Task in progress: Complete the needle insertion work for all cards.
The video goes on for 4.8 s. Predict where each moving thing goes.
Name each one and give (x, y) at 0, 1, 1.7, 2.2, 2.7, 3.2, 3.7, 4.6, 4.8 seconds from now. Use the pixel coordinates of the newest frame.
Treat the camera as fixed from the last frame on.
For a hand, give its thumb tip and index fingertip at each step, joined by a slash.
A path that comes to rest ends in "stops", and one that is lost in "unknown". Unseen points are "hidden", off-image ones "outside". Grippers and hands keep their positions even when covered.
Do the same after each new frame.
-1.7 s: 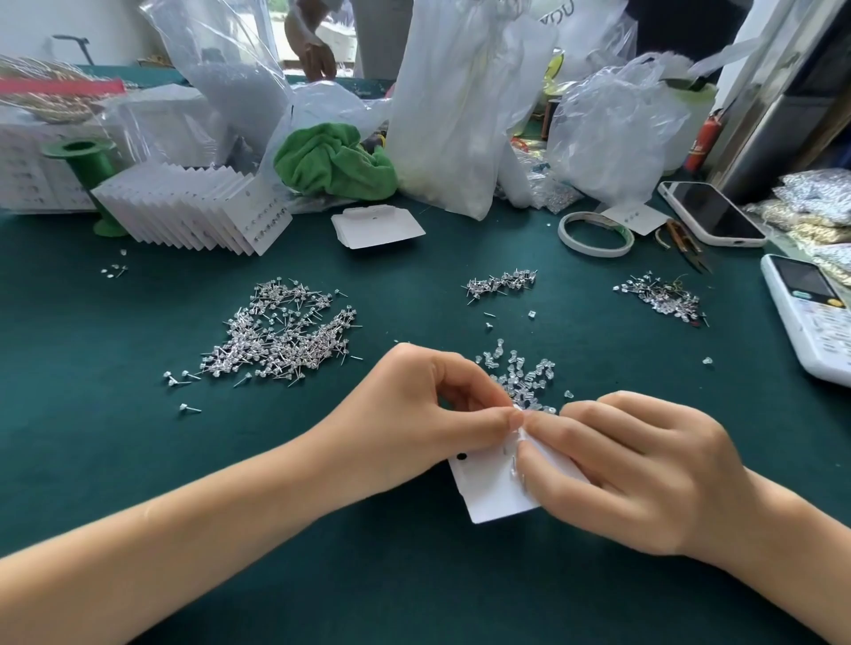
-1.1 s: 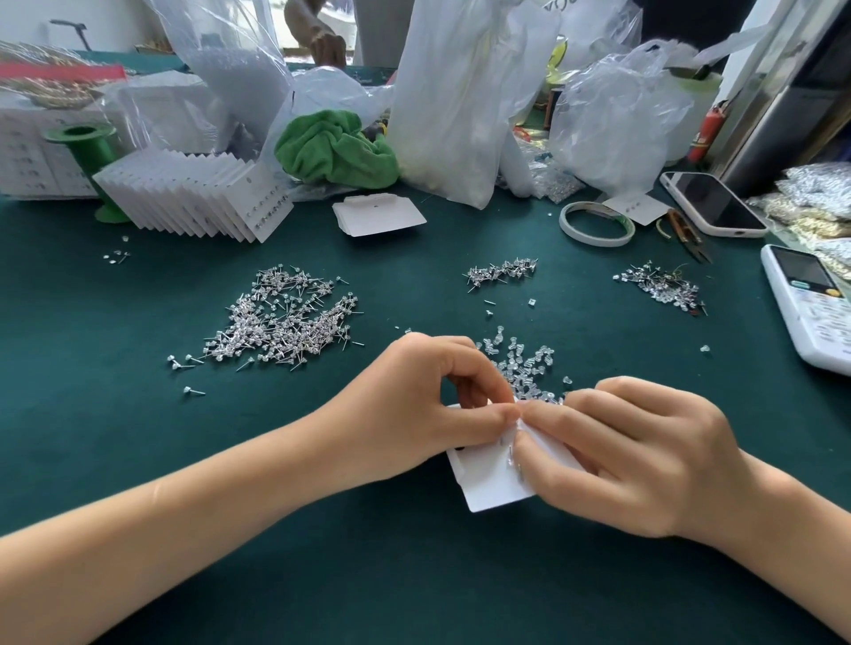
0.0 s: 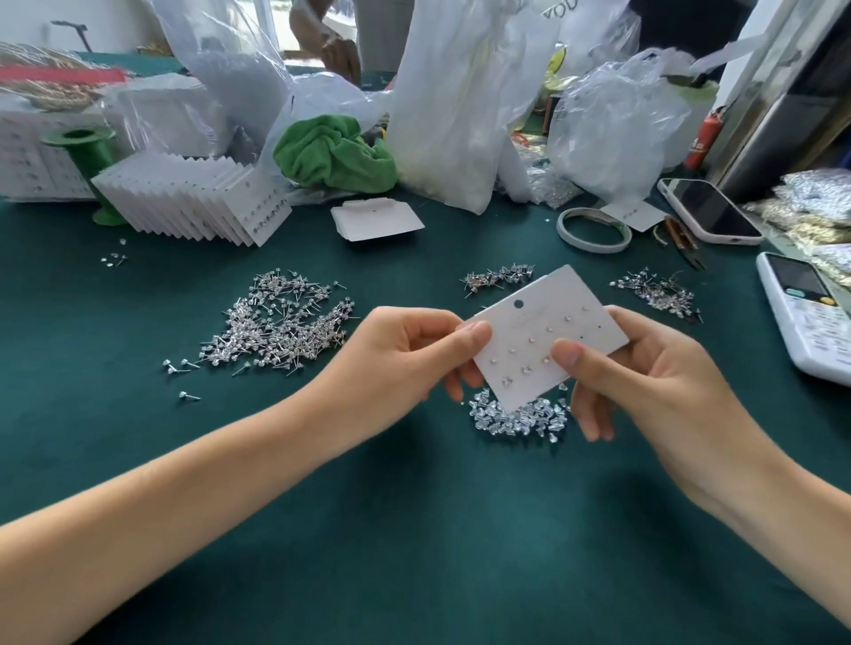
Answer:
white earring display card: (545, 336) (588, 310) (496, 441) (494, 464) (491, 463) (489, 466) (486, 465) (490, 458) (490, 453)
left hand: (488, 327)/(486, 374) (481, 346)/(481, 346) (512, 350)/(506, 360) (525, 404)/(522, 416) (518, 414)/(518, 421) (515, 417)/(516, 423) (512, 422)/(512, 428) (514, 427)/(520, 437) (516, 429)/(519, 440)
right hand: (561, 352)/(543, 340) (612, 317)/(608, 308) (535, 417)/(525, 416) (525, 422)/(509, 422) (523, 421)/(506, 425) (517, 424)/(503, 430) (518, 423)/(499, 430) (527, 430)/(505, 427) (529, 426)/(509, 427)

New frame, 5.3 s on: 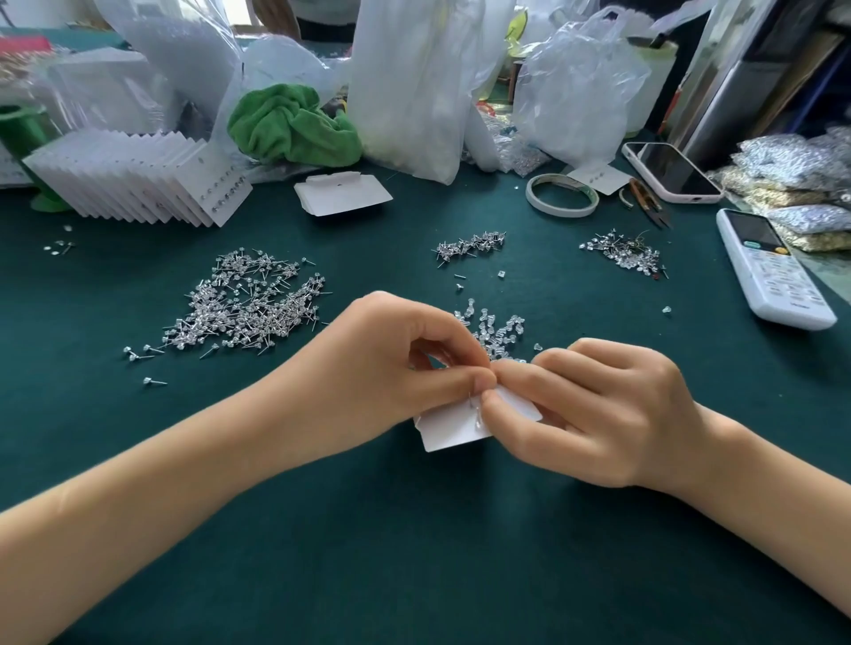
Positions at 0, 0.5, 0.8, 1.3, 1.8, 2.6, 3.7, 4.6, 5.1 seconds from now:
white earring display card: (471, 412) (466, 417) (465, 376) (467, 276) (380, 301) (384, 309) (382, 310) (372, 297) (377, 300)
silver stud earring: hidden hidden hidden hidden (458, 285) (458, 280) (454, 251) (406, 297) (406, 302)
left hand: (492, 384)/(496, 383) (492, 390)/(495, 391) (499, 323)/(504, 321) (485, 322)/(452, 207) (399, 339)/(384, 256) (402, 348)/(391, 251) (401, 345)/(389, 249) (392, 327)/(373, 231) (395, 330)/(377, 233)
right hand: (503, 368)/(487, 383) (505, 386)/(480, 394) (502, 351)/(494, 361) (480, 294)/(473, 290) (454, 268)/(459, 270) (451, 264)/(448, 266) (457, 254)/(457, 252) (410, 301)/(397, 294) (457, 243)/(449, 239)

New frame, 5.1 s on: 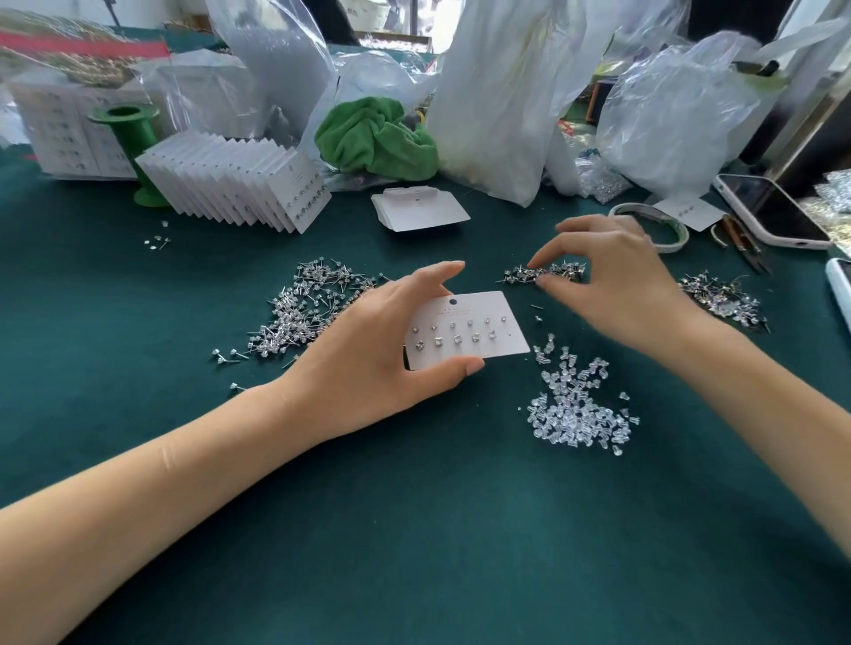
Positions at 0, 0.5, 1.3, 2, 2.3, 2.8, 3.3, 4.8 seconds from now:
white earring display card: (461, 330) (465, 337) (465, 343) (462, 338) (462, 336) (461, 326) (460, 322) (501, 271)
silver stud earring: hidden hidden (504, 281) (511, 331) (509, 333) (509, 331) hidden hidden
left hand: (480, 365)/(467, 260) (484, 370)/(471, 264) (486, 379)/(475, 274) (483, 376)/(471, 267) (484, 371)/(470, 264) (479, 365)/(468, 254) (475, 364)/(466, 253) (475, 323)/(420, 194)
right hand: (538, 273)/(530, 267) (513, 286)/(514, 279) (508, 280)/(508, 277) (520, 335)/(511, 336) (522, 335)/(507, 337) (511, 297)/(506, 287) (498, 315)/(495, 324) (533, 285)/(545, 271)

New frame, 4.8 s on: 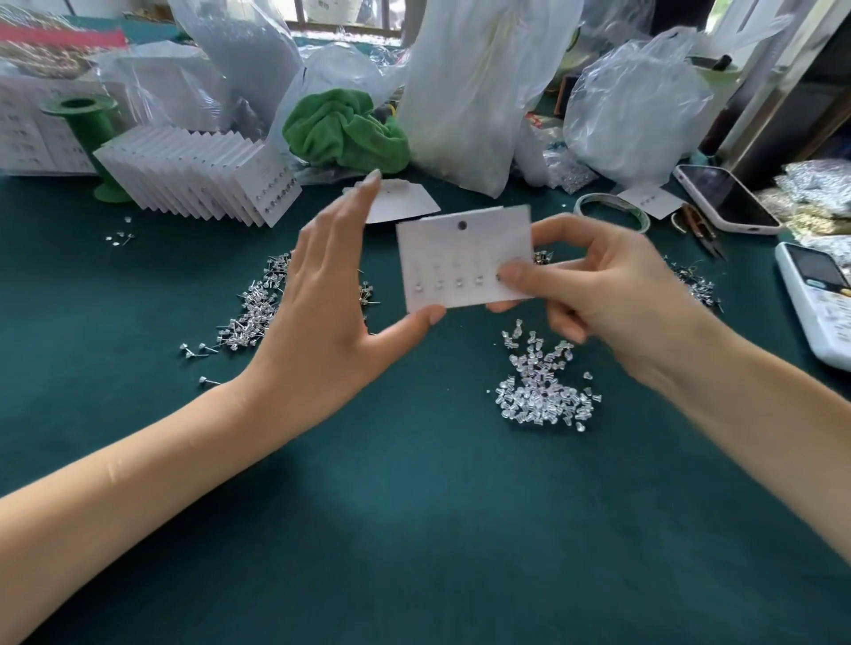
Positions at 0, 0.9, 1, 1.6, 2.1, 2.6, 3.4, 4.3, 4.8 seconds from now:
white earring display card: (465, 258) (610, 270) (608, 272) (555, 332) (511, 413) (513, 415) (513, 418) (510, 430) (508, 433)
left hand: (441, 309)/(384, 183) (510, 333)/(513, 333) (508, 331)/(508, 331) (511, 304)/(516, 292) (550, 379)/(570, 354) (539, 387)/(558, 363) (547, 384)/(567, 359) (543, 398)/(564, 377) (543, 402)/(567, 383)
right hand: (496, 271)/(508, 257) (651, 295)/(645, 278) (646, 298)/(641, 281) (593, 344)/(605, 333) (584, 377)/(552, 392) (585, 378)/(558, 387) (589, 385)/(563, 393) (586, 396)/(561, 404) (585, 392)/(561, 404)

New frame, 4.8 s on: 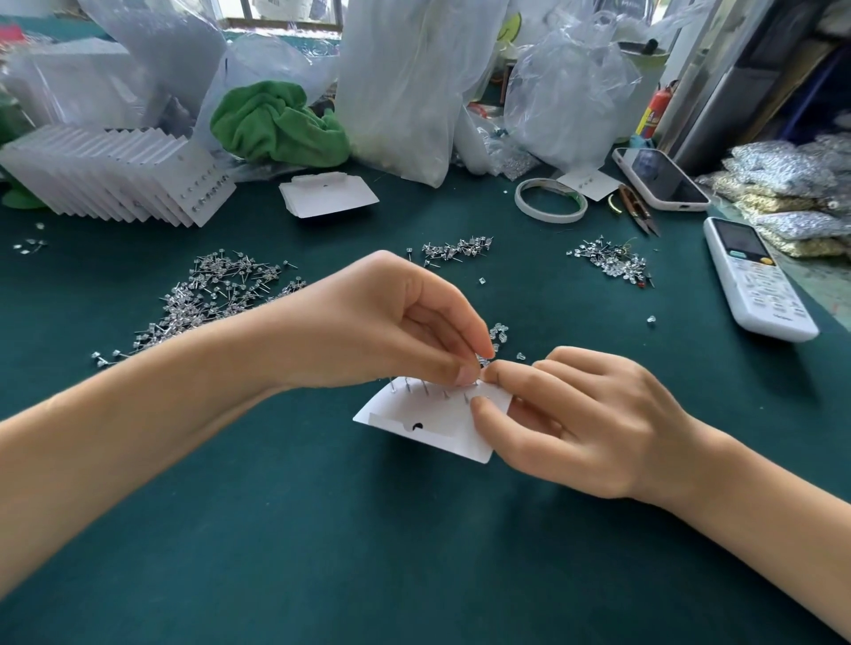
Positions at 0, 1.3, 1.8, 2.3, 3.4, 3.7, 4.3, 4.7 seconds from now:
white earring display card: (435, 418) (435, 405) (450, 349) (510, 262) (504, 279) (438, 376) (432, 392) (427, 399)
left hand: (466, 383)/(488, 362) (470, 368)/(497, 352) (494, 306)/(499, 314) (433, 233)/(449, 268) (419, 279)/(429, 277) (484, 292)/(485, 296) (497, 360)/(506, 342) (492, 369)/(502, 350)
right hand: (512, 372)/(482, 384) (507, 361)/(486, 375) (501, 345)/(493, 340) (547, 290)/(546, 275) (532, 304)/(559, 284) (516, 341)/(480, 354) (507, 362)/(471, 368) (504, 363)/(469, 377)

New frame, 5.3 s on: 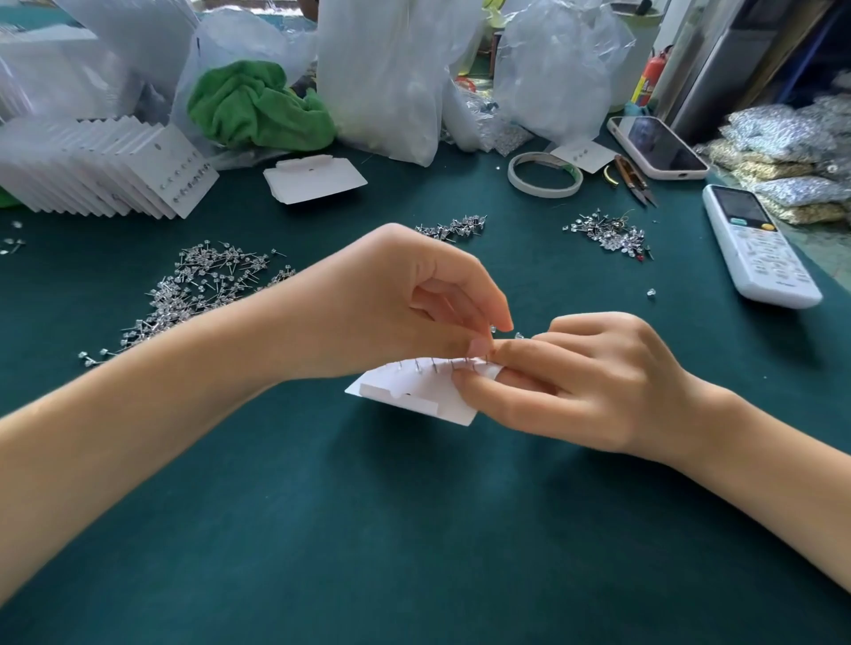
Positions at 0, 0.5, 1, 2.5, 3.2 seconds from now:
white earring display card: (424, 387) (421, 391) (418, 397) (395, 199) (207, 153)
left hand: (486, 354)/(504, 334) (478, 357)/(496, 335) (477, 363)/(497, 345) (322, 195)/(337, 198) (172, 139)/(181, 158)
right hand: (501, 341)/(469, 363) (497, 343)/(465, 363) (495, 343)/(458, 365) (440, 223)/(439, 199) (233, 149)/(222, 140)

